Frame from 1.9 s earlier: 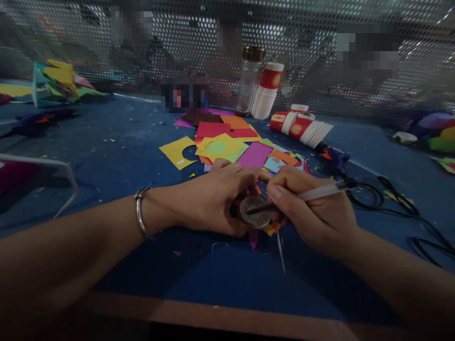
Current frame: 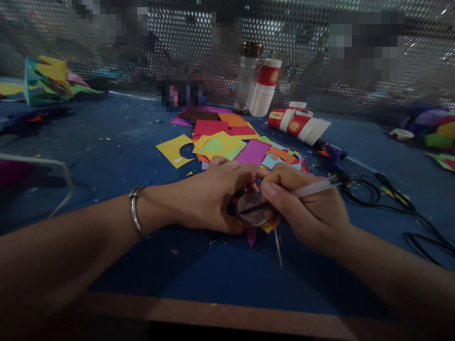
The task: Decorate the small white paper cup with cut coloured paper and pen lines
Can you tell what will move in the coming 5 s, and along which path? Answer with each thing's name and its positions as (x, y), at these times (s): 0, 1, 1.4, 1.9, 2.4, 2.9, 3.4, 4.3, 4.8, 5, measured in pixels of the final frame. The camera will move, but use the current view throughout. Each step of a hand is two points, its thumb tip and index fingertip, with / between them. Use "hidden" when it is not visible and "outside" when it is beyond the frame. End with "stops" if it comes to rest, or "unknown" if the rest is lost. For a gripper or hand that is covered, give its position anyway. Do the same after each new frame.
translucent pen with black cap: (294, 194) (296, 194) (301, 192) (297, 194) (302, 193) (298, 195) (303, 193) (303, 193) (300, 198) (304, 195)
right hand: (262, 186)/(269, 206) (263, 185)/(275, 208) (268, 183)/(279, 207) (264, 186)/(272, 207) (269, 185)/(278, 208) (264, 187)/(271, 208) stops

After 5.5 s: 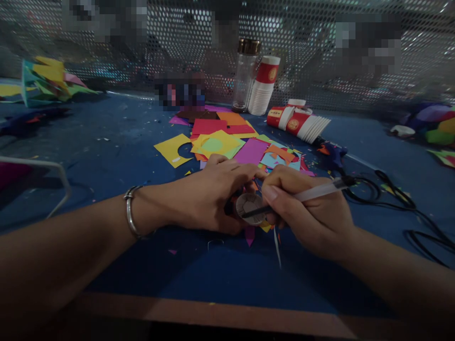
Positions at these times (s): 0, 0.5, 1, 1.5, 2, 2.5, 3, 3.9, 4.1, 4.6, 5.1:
translucent pen with black cap: (299, 197) (298, 197) (305, 187) (341, 176) (310, 184) (300, 186) (296, 187) (298, 193) (299, 193) (295, 193) (300, 198)
left hand: (240, 223)/(257, 201) (241, 223)/(254, 203) (244, 224)/(260, 196) (237, 214)/(261, 171) (246, 227)/(257, 184) (243, 227)/(258, 185) (241, 227)/(258, 186) (241, 229)/(255, 191) (243, 230)/(252, 194) (241, 229)/(252, 194) (242, 229)/(255, 194)
right hand: (263, 189)/(271, 212) (264, 187)/(273, 210) (271, 175)/(276, 199) (298, 160)/(291, 186) (274, 174)/(284, 197) (268, 178)/(278, 200) (264, 179)/(270, 195) (267, 183)/(273, 202) (267, 183)/(273, 203) (265, 183)/(269, 201) (269, 186)/(271, 204)

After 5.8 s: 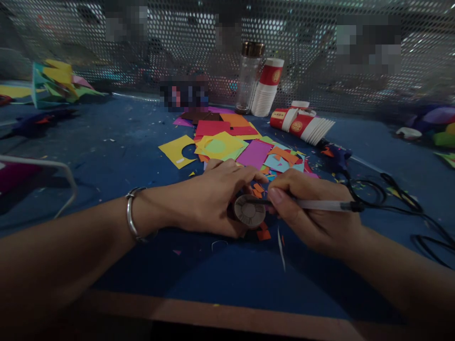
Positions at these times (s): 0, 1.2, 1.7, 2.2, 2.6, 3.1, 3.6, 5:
translucent pen with black cap: (304, 204) (299, 205) (299, 207) (299, 208) (305, 206) (302, 203) (303, 201) (310, 197)
right hand: (272, 191)/(273, 208) (268, 192)/(269, 209) (268, 194)/(267, 210) (268, 192)/(267, 209) (274, 191)/(273, 209) (273, 189)/(273, 208) (273, 187)/(274, 207) (279, 185)/(281, 201)

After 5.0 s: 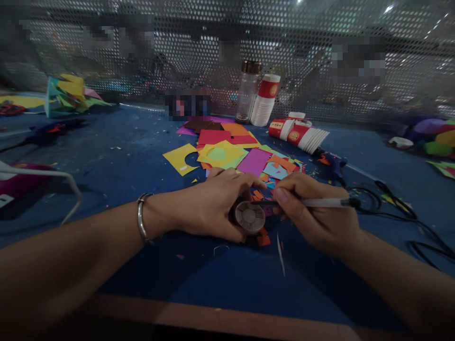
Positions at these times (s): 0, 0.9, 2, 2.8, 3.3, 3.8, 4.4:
translucent pen with black cap: (306, 203) (311, 194) (310, 202) (312, 204) (313, 202) (301, 203) (295, 204)
left hand: (245, 238)/(260, 199) (247, 235)/(265, 190) (247, 238)/(264, 195) (248, 237)/(266, 197) (248, 237)/(262, 200) (254, 235)/(260, 204) (251, 236)/(255, 206)
right hand: (277, 192)/(279, 207) (280, 184)/(286, 203) (281, 192)/(290, 211) (282, 194)/(288, 212) (281, 190)/(288, 211) (271, 193)/(279, 212) (266, 196)/(273, 213)

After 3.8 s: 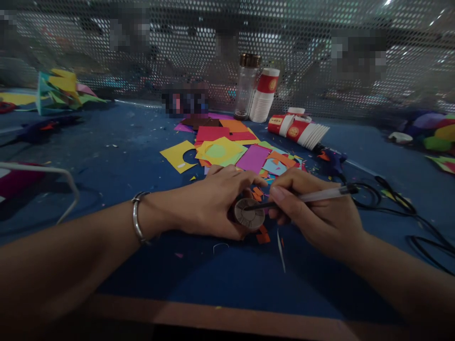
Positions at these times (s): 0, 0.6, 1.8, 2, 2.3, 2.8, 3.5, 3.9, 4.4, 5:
translucent pen with black cap: (301, 199) (295, 200) (291, 202) (299, 199) (298, 200) (290, 200) (291, 203) (294, 202) (300, 199) (294, 200)
right hand: (271, 189)/(279, 209) (266, 192)/(273, 210) (264, 195)/(264, 207) (268, 192)/(272, 207) (270, 192)/(274, 207) (264, 193)/(267, 206) (264, 196)/(265, 207) (266, 196)/(268, 210) (268, 192)/(271, 204) (268, 193)/(271, 206)

